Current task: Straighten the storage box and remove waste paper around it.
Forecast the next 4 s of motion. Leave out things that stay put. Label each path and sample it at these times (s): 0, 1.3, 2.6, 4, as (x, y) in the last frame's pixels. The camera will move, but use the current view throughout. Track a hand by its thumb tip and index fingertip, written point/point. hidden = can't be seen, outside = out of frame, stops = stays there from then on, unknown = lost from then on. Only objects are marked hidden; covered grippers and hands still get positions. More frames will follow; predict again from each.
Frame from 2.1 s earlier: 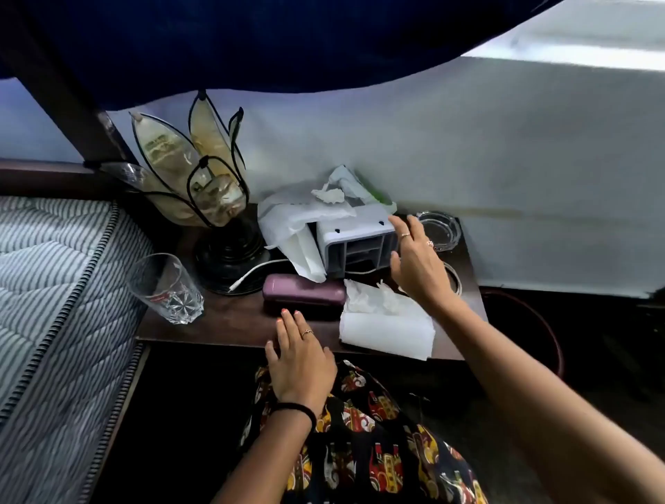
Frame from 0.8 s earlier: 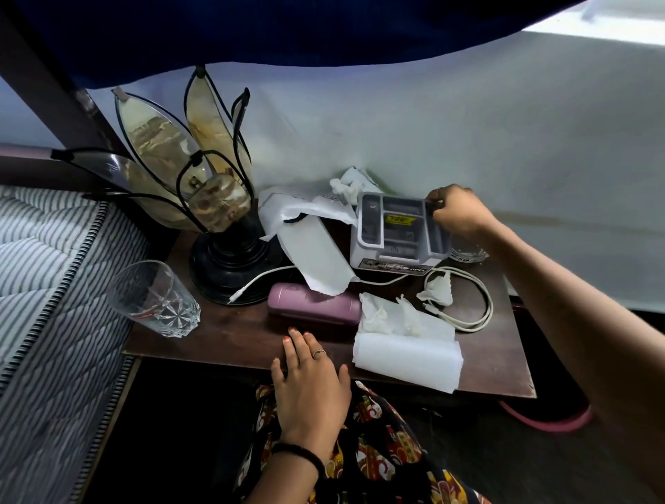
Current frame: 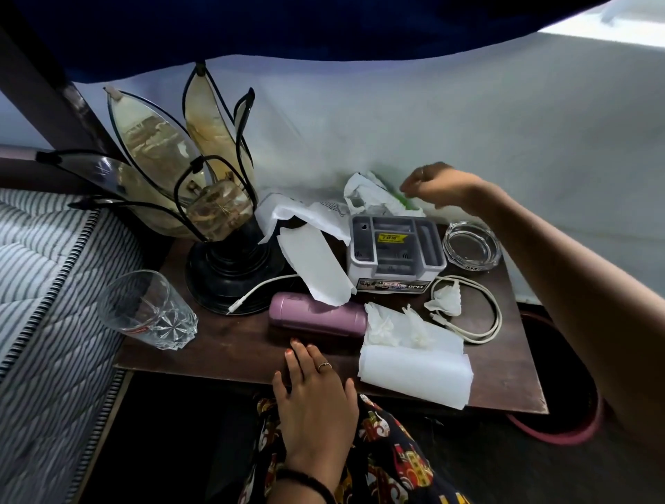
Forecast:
white and green wrapper: (380, 195) (620, 182) (524, 412) (524, 412)
crumpled white tissue scrap: (445, 300) (445, 300) (445, 300) (532, 375)
left hand: (351, 373)/(309, 338) (361, 396)/(322, 352) (353, 388)/(320, 351) (349, 388)/(328, 360)
right hand: (410, 191)/(403, 195) (584, 255)/(588, 198) (521, 310)/(518, 302) (563, 377)/(568, 361)

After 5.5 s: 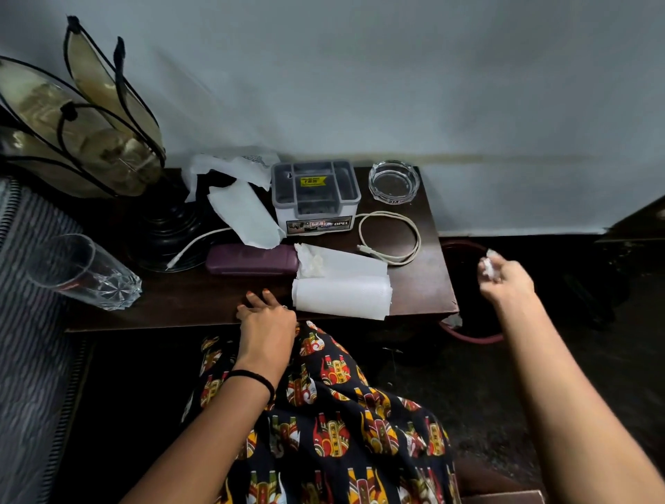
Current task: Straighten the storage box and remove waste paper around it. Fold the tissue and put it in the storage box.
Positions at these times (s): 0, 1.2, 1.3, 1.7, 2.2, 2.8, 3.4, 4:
crumpled white tissue scrap: (312, 263) (312, 263) (312, 263) (313, 255) (469, 244) (475, 301) hidden hidden
white tissue sheet: (342, 291) (342, 291) (342, 291) (342, 291) (342, 291) (342, 291) (342, 291) (332, 282)
left hand: (276, 315)/(263, 295) (266, 313)/(264, 293) (263, 312)/(265, 294) (265, 312)/(265, 295) (287, 317)/(272, 301) (288, 318)/(273, 303) (288, 319)/(275, 304) (287, 316)/(272, 298)
right hand: (483, 263)/(490, 257) (323, 266)/(327, 248) (308, 268)/(318, 244) (316, 256)/(317, 246) (471, 246)/(476, 237) (492, 292)/(485, 287) (418, 196)/(418, 189) (314, 320)/(314, 281)

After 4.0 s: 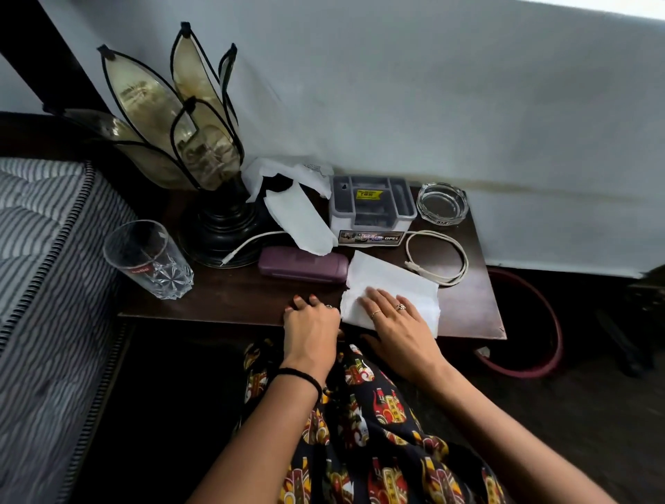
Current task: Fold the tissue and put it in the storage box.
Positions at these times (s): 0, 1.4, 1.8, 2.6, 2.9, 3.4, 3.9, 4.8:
white tissue sheet: (393, 294) (389, 314) (383, 309) (400, 301) (388, 296) (471, 166) (449, 163) (418, 169)
left hand: (332, 325)/(317, 306) (367, 280)/(367, 281) (356, 303)/(350, 292) (367, 306)/(368, 302) (361, 305)/(354, 280) (355, 291)/(344, 276) stops
right hand: (359, 332)/(360, 292) (378, 306)/(375, 300) (404, 308)/(397, 297) (431, 269)/(412, 269) (406, 284)/(402, 265) (484, 166)/(501, 162) (467, 160)/(479, 143) (429, 168)/(430, 155)

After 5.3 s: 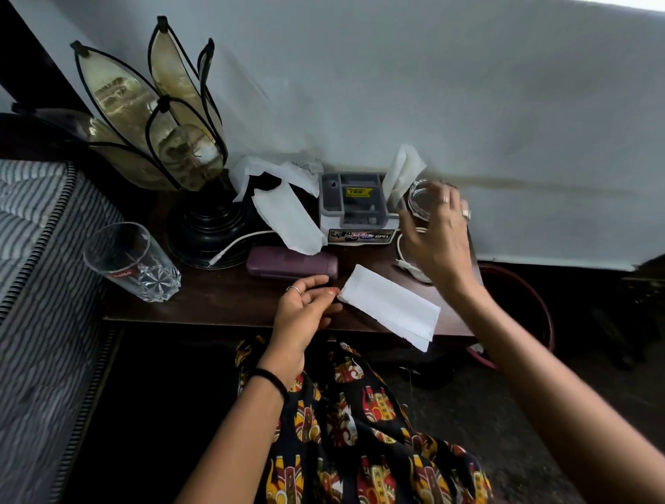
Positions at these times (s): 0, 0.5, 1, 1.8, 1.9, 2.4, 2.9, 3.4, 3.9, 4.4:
white tissue sheet: (390, 304) (388, 307) (382, 324) (240, 287) (240, 287) (237, 284) (254, 272) (253, 271) (246, 277) (249, 280)
white tissue sheet: (288, 218) (288, 218) (288, 218) (288, 218) (288, 218) (291, 217) (297, 217) (315, 236) (291, 286) (297, 289)
white tissue sheet: hidden hidden hidden hidden hidden hidden hidden (238, 207) (238, 207) (258, 210)
left hand: (332, 289)/(330, 277) (329, 289)/(330, 280) (365, 298)/(350, 283) (246, 290)/(247, 286) (247, 290)/(248, 287) (245, 286)/(248, 283) (266, 270)/(269, 268) (263, 268)/(270, 263) (262, 278)/(260, 272) (259, 283)/(209, 251)
right hand: (403, 212)/(419, 190) (404, 306)/(411, 300) (392, 311)/(394, 308) (286, 256)/(296, 233) (287, 249)/(295, 232) (309, 235)/(331, 245) (322, 233)/(324, 239) (338, 250)/(347, 247) (322, 261)/(316, 269) (296, 230)/(289, 236)

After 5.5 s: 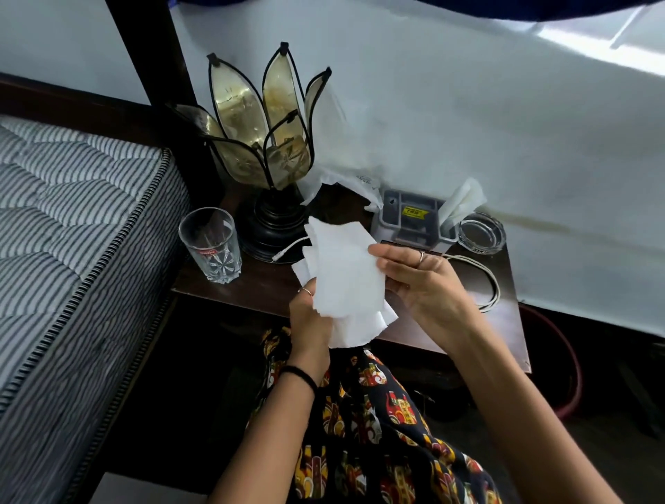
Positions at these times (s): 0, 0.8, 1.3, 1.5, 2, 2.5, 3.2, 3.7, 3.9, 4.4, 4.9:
white tissue sheet: (359, 325) (368, 327) (350, 307) (348, 307) (382, 310) (401, 312) (409, 308) (402, 286) (415, 245) (425, 179) (403, 188)
white tissue sheet: (364, 322) (367, 327) (350, 307) (348, 307) (381, 309) (400, 312) (408, 308) (401, 286) (414, 245) (425, 179) (403, 188)
white tissue sheet: (346, 267) (360, 295) (356, 308) (354, 308) (388, 310) (407, 313) (414, 309) (405, 287) (416, 245) (426, 179) (403, 188)
left hand: (340, 287)/(348, 280) (370, 290)/(341, 267) (346, 286)/(343, 280) (345, 287)/(339, 278) (375, 306)/(370, 292) (369, 305)/(371, 291) (379, 313)/(394, 311) (366, 310)/(377, 300) (366, 303)/(369, 288) (354, 296)/(351, 281) (352, 293)/(352, 279)
right hand: (373, 266)/(364, 254) (365, 249)/(361, 273) (374, 322)/(373, 306) (373, 329)/(378, 311) (406, 298)/(395, 293) (427, 315)/(427, 303) (442, 282)/(432, 268) (393, 291)/(391, 289) (411, 251)/(412, 246) (421, 195)/(424, 191) (396, 206)/(406, 212)

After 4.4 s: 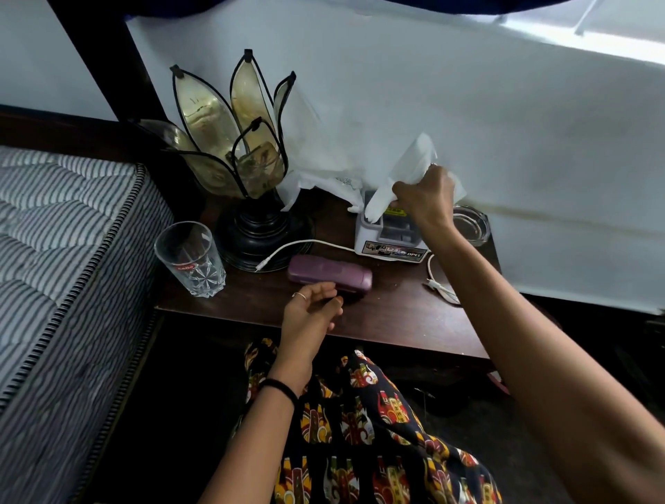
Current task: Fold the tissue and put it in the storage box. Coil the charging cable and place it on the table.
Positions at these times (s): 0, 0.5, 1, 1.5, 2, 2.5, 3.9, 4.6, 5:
white tissue sheet: (401, 177) (381, 187) (380, 179) stops
white tissue sheet: (401, 177) (381, 187) (380, 179) stops
white tissue sheet: (401, 177) (381, 187) (380, 179) stops
large torn white paper: (320, 184) (320, 184) (320, 184) (318, 157) (510, 122) (627, 341) hidden hidden hidden
left hand: (339, 300)/(336, 285) (337, 296)/(336, 283) (335, 294)/(334, 282) (337, 294)/(337, 282) (360, 310)/(363, 301) (401, 321)/(404, 316) (357, 296)/(360, 283) (345, 282)/(350, 272) (347, 280)/(353, 272)
right hand: (399, 193)/(402, 189) (376, 205)/(386, 210) (323, 217)/(327, 206) (337, 172)/(346, 142) (502, 191)/(543, 162) (604, 354)/(625, 365) (423, 229)/(417, 213) (350, 213)/(349, 206) (332, 196)/(331, 190)

